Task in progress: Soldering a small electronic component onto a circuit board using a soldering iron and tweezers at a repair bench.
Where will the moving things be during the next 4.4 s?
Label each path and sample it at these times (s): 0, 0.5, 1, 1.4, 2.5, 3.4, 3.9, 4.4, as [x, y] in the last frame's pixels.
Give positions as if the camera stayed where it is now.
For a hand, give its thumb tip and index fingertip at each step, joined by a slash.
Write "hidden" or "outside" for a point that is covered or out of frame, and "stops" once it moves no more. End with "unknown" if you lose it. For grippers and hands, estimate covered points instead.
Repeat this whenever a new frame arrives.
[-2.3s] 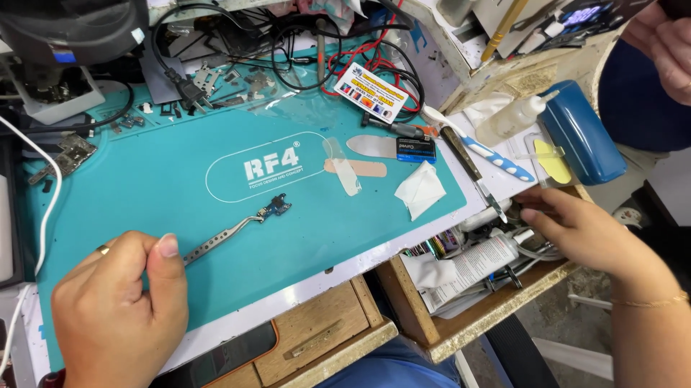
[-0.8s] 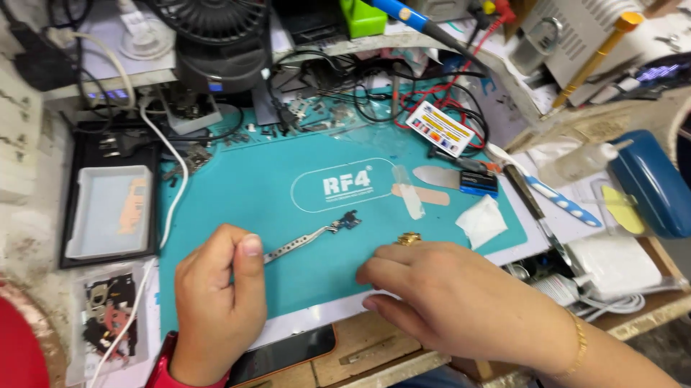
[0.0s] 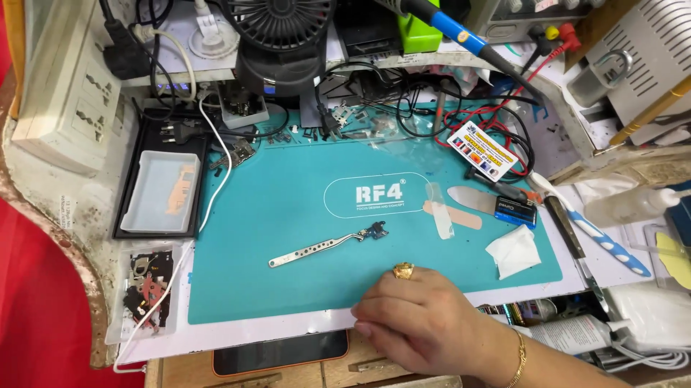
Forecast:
left hand: [230, 313]/[231, 312] [289, 317]/[321, 315] [428, 293]/[471, 237] [342, 226]/[329, 245] [393, 267]/[372, 265] [395, 281]/[374, 308] [401, 277]/[391, 343] [416, 285]/[389, 341]
right hand: [360, 322]/[357, 317] [400, 312]/[399, 261] [477, 261]/[473, 173] [424, 222]/[420, 200] [417, 292]/[399, 267] [428, 292]/[417, 289] [412, 315]/[404, 272] [418, 289]/[400, 282]

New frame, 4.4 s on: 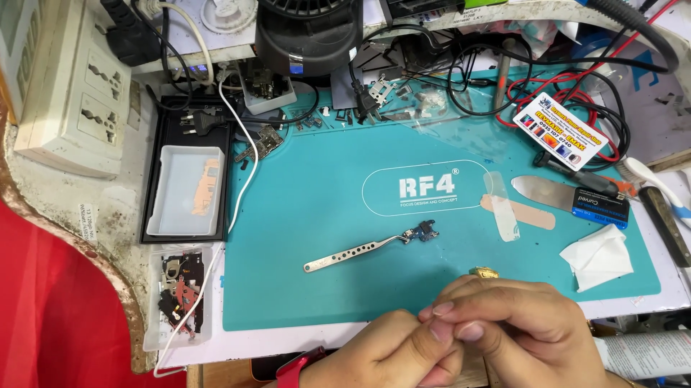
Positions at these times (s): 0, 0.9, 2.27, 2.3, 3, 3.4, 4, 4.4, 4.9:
left hand: [459, 319]/[425, 384] [459, 327]/[429, 365] [445, 318]/[434, 350] [445, 317]/[431, 352] [451, 320]/[438, 357] [448, 320]/[444, 364] [387, 276]/[444, 317] [346, 238]/[375, 236] [332, 250]/[456, 262]
right hand: [462, 326]/[439, 314] [470, 330]/[477, 338] [463, 324]/[454, 329] [464, 322]/[454, 327] [465, 328]/[463, 329] [481, 329]/[481, 338] [530, 235]/[586, 177] [544, 238]/[547, 213] [464, 308]/[467, 231]

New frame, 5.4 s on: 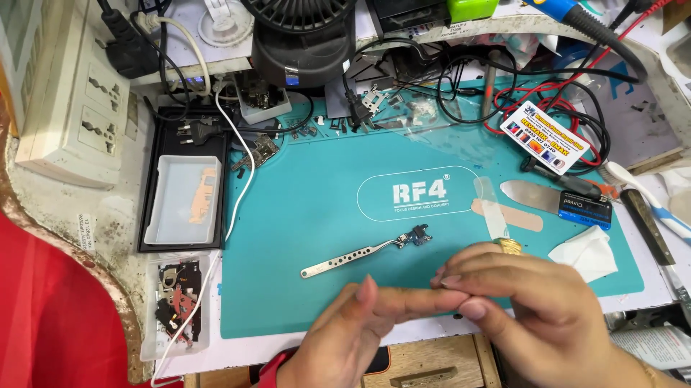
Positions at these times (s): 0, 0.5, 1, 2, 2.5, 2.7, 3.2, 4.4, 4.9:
perforated metal tweezers: [349, 258] [349, 258] [349, 258] [357, 235] [381, 237] [384, 242] [374, 240] [378, 234] [375, 234]
small blue circuit board: [415, 236] [415, 236] [415, 236] [415, 236] [415, 236] [415, 236] [415, 236] [403, 221] [398, 222]
blue-handled soldering iron: [561, 10] [561, 10] [561, 10] [561, 10] [561, 10] [561, 10] outside [525, 239] [527, 244]
left hand: [371, 275]/[463, 303] [353, 235]/[344, 253] [346, 240]/[349, 224] [361, 243]/[349, 218] [364, 245]/[366, 250] [366, 249]/[369, 253] [362, 248]/[364, 248] [342, 242]/[353, 250] [336, 239]/[353, 247]
right hand: [471, 305]/[450, 292] [619, 162]/[616, 175] outside outside/[689, 379] outside [684, 228]/[674, 207] outside [527, 249]/[520, 231] [530, 255]/[523, 237]

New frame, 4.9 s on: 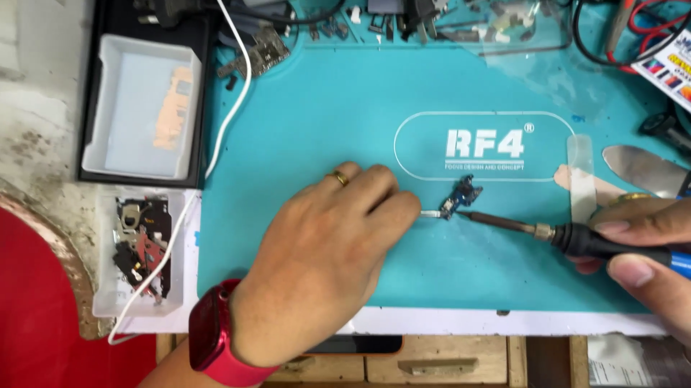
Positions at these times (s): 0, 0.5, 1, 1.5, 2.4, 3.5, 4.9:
blue-handled soldering iron: [637, 251] [650, 261] [647, 257] [651, 258] [657, 258] [648, 256] [670, 270]
left hand: [364, 208]/[388, 225] [356, 216]/[379, 234] [358, 213]/[382, 232] [352, 213]/[383, 232] [360, 216]/[384, 230] [359, 217]/[383, 223] [396, 208]/[388, 223]
right hand: [620, 260]/[612, 232] [612, 262]/[609, 235] [601, 261]/[600, 232] [604, 259]/[599, 230] [613, 257]/[609, 231] [601, 259]/[599, 229] [613, 262]/[618, 234]

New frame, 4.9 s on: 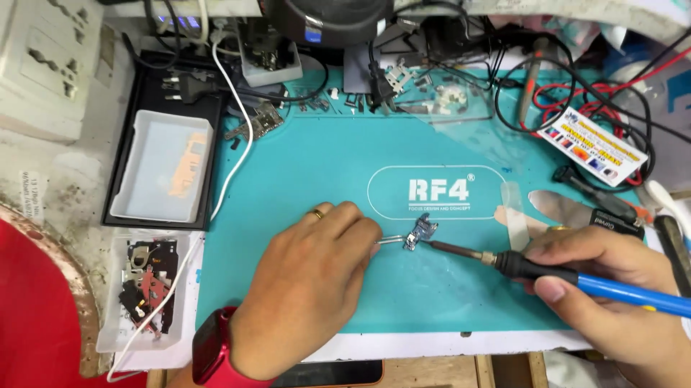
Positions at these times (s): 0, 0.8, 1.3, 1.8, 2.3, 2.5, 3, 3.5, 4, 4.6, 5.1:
left hand: [368, 241]/[362, 253] [343, 243]/[360, 251] [338, 243]/[360, 252] [337, 245]/[356, 255] [341, 247]/[360, 259] [339, 248]/[362, 258] [336, 248]/[362, 258] [335, 249]/[362, 259] [332, 250]/[357, 261] [346, 240]/[351, 252] [339, 248]/[356, 259]

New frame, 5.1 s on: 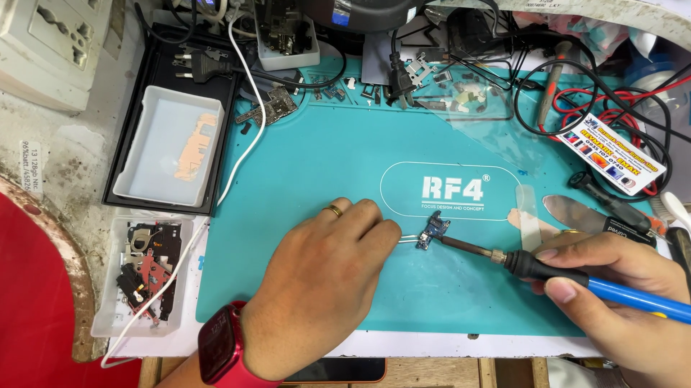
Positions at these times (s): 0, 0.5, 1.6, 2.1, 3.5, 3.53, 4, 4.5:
left hand: [353, 244]/[371, 256] [348, 245]/[374, 257] [349, 247]/[374, 259] [350, 246]/[373, 258] [346, 247]/[374, 257] [346, 247]/[374, 257] [373, 237]/[372, 251] [350, 246]/[374, 252]

